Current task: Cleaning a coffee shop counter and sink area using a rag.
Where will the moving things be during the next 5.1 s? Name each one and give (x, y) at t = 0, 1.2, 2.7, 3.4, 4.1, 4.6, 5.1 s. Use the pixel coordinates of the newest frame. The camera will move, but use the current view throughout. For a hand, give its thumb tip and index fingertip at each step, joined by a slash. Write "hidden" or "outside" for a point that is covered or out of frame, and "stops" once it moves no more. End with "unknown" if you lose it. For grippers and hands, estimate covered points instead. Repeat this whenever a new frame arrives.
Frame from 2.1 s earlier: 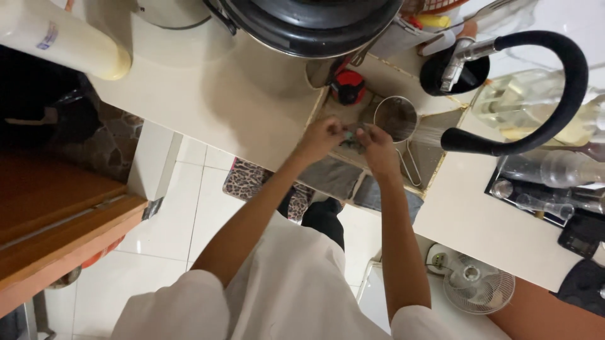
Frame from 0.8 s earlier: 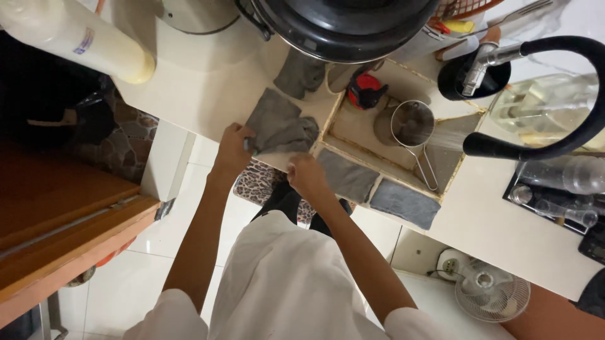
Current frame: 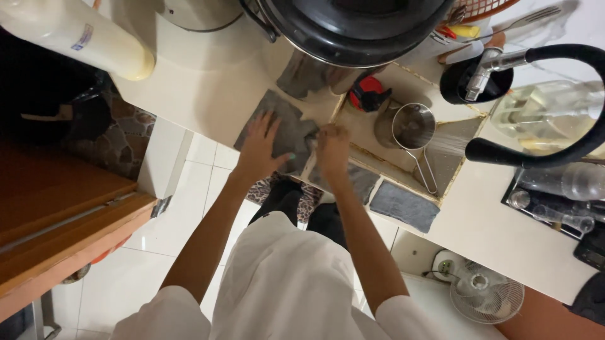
dark brown measuring scoop: hidden hidden hidden (419, 143) (407, 131) (423, 131) (426, 154)
left hand: (288, 156)/(276, 123) (272, 138)/(263, 108) (428, 147)/(427, 136) (413, 127)/(417, 125) (404, 125)/(399, 130) (416, 127)/(423, 120) (418, 141)/(426, 138)
right hand: (321, 136)/(325, 128) (287, 178)/(321, 127) (422, 163)/(422, 161) (422, 165)/(416, 164) (410, 155)/(408, 146) (419, 150)/(418, 152) (438, 162)/(431, 168)

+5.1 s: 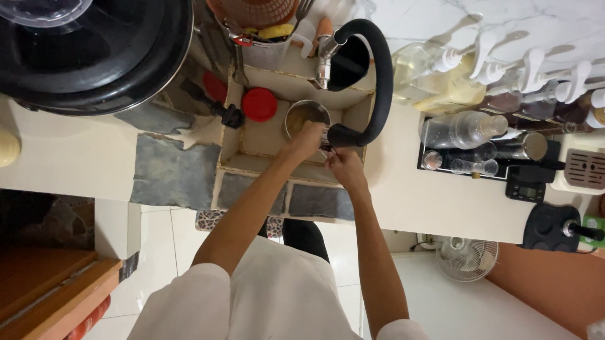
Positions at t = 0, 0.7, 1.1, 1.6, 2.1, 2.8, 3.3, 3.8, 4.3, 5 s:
dark brown measuring scoop: (325, 146) (315, 129) (314, 125) (318, 128) (320, 129) (331, 135) (343, 148) (352, 153) (345, 149) (340, 141)
left hand: (319, 135)/(325, 130) (299, 125)/(299, 128) (281, 149)/(280, 148) (279, 147)/(278, 150) (274, 156)/(273, 157) (275, 157)/(274, 158) (285, 166)/(275, 163) (313, 121)/(312, 123) (322, 115)/(324, 114) (340, 106)/(343, 98)
right hand: (332, 153)/(329, 160) (323, 137)/(322, 137) (320, 136)/(317, 140) (321, 139)/(320, 142) (323, 140)/(319, 143) (334, 144)/(326, 146) (345, 156)/(335, 158) (352, 162)/(342, 165) (346, 160)/(338, 164) (338, 167)/(339, 158)

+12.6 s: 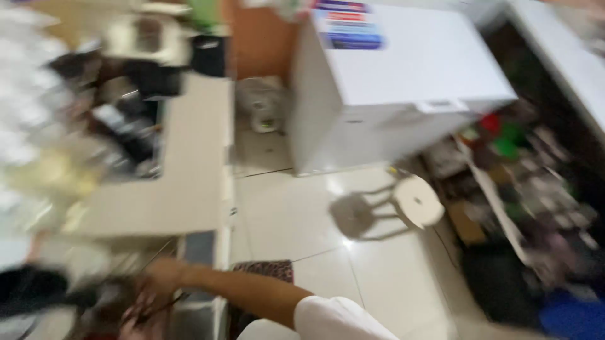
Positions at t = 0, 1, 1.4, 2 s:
dark brown measuring scoop: (159, 306) (94, 324) (96, 319) (34, 322)
left hand: (151, 333)/(154, 321) (87, 320)/(89, 313) (72, 312)/(98, 302) (115, 334)/(121, 329)
right hand: (148, 312)/(138, 304) (105, 325)/(110, 329) (100, 325)/(102, 332) (57, 329)/(55, 328)

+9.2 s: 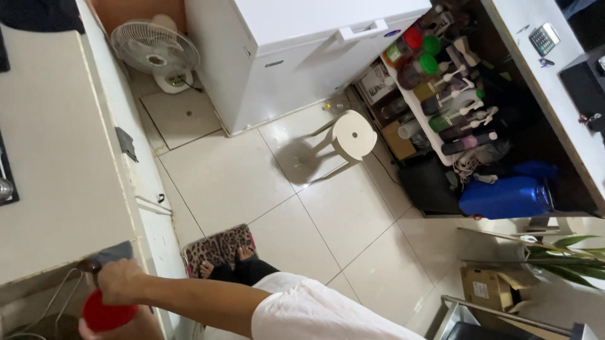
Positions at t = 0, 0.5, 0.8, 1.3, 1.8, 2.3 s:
dark brown measuring scoop: (89, 266) (83, 264) (86, 274) (77, 277) (70, 276) (69, 281)
round red plastic lid: (109, 311) (104, 309) (110, 316) (98, 321) stops
right hand: (107, 298)/(112, 287) (101, 301)/(110, 288) (107, 305)/(112, 291) (101, 304)/(107, 286) (99, 304)/(104, 282) (98, 306)/(100, 285)

